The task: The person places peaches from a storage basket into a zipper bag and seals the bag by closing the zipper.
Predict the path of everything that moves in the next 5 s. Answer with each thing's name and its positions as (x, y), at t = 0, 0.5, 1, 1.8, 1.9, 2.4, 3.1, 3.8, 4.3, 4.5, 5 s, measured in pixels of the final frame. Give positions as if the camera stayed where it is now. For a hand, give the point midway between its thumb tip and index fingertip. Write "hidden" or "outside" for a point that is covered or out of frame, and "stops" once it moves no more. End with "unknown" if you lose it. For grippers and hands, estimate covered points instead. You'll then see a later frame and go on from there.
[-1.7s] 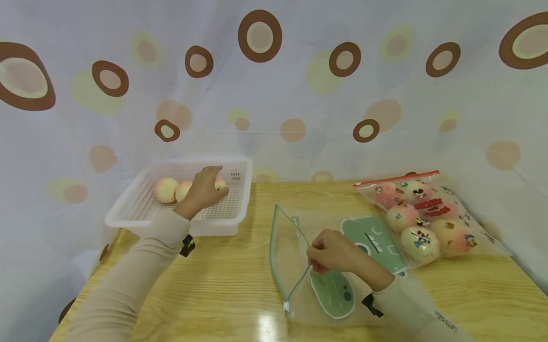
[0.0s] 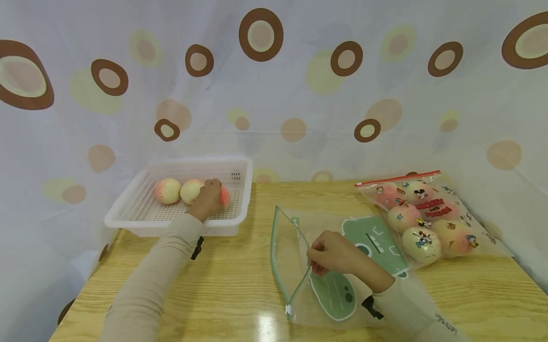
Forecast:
pink and yellow peach: (218, 196) (218, 196) (228, 181) (277, 248) (279, 251) (290, 263) (307, 267) stops
left hand: (230, 194) (230, 195) (240, 180) (285, 243) (288, 247) (300, 257) (304, 261) (291, 233) (262, 201) (245, 188) (218, 184)

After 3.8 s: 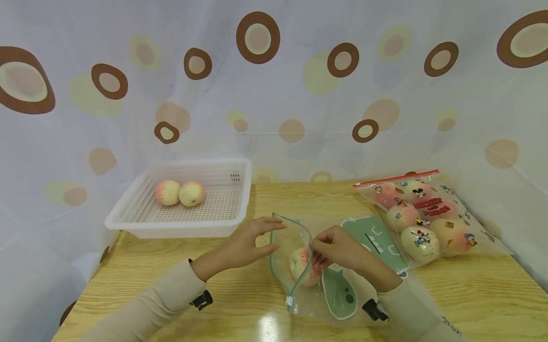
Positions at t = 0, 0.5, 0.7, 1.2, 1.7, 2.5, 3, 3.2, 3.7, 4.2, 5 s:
pink and yellow peach: (191, 194) (191, 194) (191, 194) (191, 194) (193, 194) (195, 197) (194, 203) (194, 203) (193, 203) (208, 185) (278, 239)
left hand: (289, 233) (261, 202) (243, 189) (217, 186) (211, 191) (209, 196) (207, 196) (209, 198) (209, 198) (220, 184) (284, 231)

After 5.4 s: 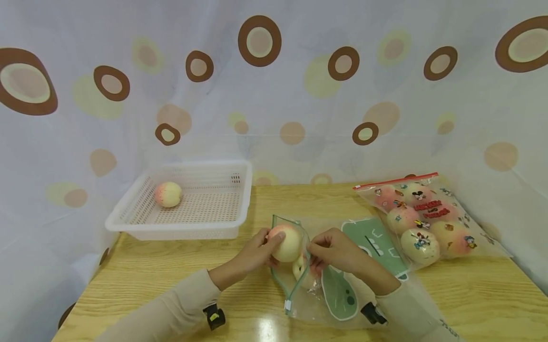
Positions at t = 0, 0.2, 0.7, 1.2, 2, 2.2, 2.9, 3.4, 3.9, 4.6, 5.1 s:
clear zipper bag with green dinosaur print: (344, 271) (345, 271) (346, 271) (346, 270) (346, 271) (346, 270) (361, 269) (363, 267) (346, 270) stops
pink and yellow peach: (307, 270) (307, 270) (307, 270) (307, 270) (307, 270) (307, 270) (340, 274) (354, 272) hidden hidden hidden
pink and yellow peach: (285, 243) (287, 243) (293, 243) (294, 247) (302, 245) (302, 245) (322, 240) (335, 241) (331, 240) (327, 239) (327, 239)
left hand: (287, 231) (285, 229) (292, 234) (290, 239) (279, 246) (281, 252) (296, 244) (291, 243) (278, 253) (244, 207) (194, 192)
right hand: (312, 252) (313, 252) (314, 251) (314, 249) (314, 249) (315, 250) (339, 231) (341, 228) (314, 248) stops

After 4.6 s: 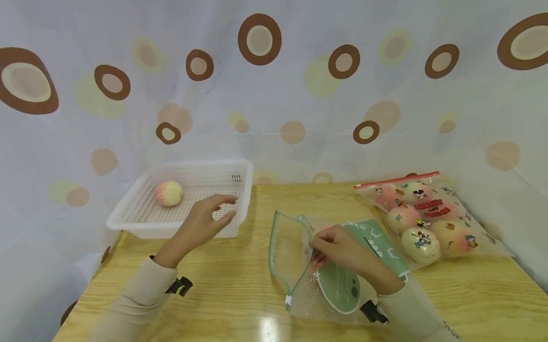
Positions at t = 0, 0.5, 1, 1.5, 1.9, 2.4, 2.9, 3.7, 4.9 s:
pink and yellow peach: (170, 194) (170, 194) (171, 193) (170, 194) (171, 193) (170, 195) (174, 197) (175, 204) (193, 169)
left hand: (244, 205) (195, 191) (190, 195) (188, 198) (188, 198) (186, 199) (188, 196) (186, 202) (204, 170)

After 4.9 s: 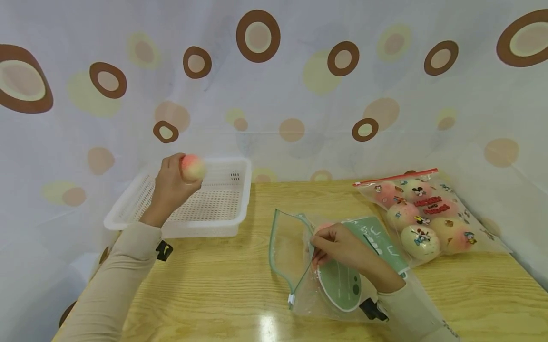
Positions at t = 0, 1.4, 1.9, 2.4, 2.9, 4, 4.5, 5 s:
pink and yellow peach: (192, 168) (288, 259) (296, 263) (307, 263) (307, 256) stops
left hand: (202, 169) (298, 253) (303, 257) (309, 250) (284, 238) (276, 237) (274, 235) (277, 260)
right hand: (315, 244) (316, 246) (315, 246) (315, 246) (304, 256) (286, 336) (288, 341) unknown

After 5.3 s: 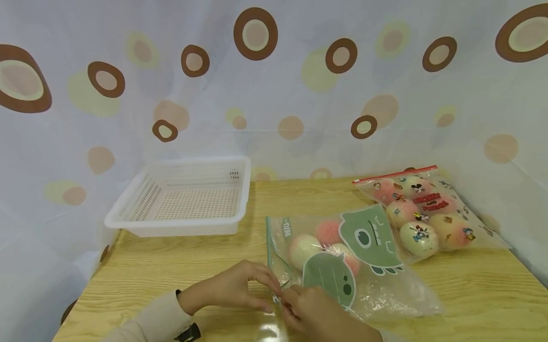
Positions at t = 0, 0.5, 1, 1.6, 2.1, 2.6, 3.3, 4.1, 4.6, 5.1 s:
clear zipper bag with green dinosaur print: (344, 266) (345, 266) (345, 266) (344, 266) (342, 264) (342, 263) (342, 266) (342, 269) (330, 262) (326, 260)
pink and yellow peach: (343, 260) (343, 260) (343, 260) (343, 260) (343, 260) (343, 260) (343, 260) (340, 261) (323, 259) (318, 256)
pink and yellow peach: (306, 253) (306, 253) (306, 253) (306, 253) (306, 253) (306, 253) (306, 253) (303, 252) (298, 236) (298, 231)
left hand: (282, 297) (284, 294) (285, 291) (276, 261) (274, 237) (274, 226) (275, 225) (278, 288) (265, 229) (264, 225)
right hand: (291, 304) (291, 297) (290, 296) (291, 306) (290, 311) (289, 314) (296, 299) (362, 215) (353, 228) (354, 224)

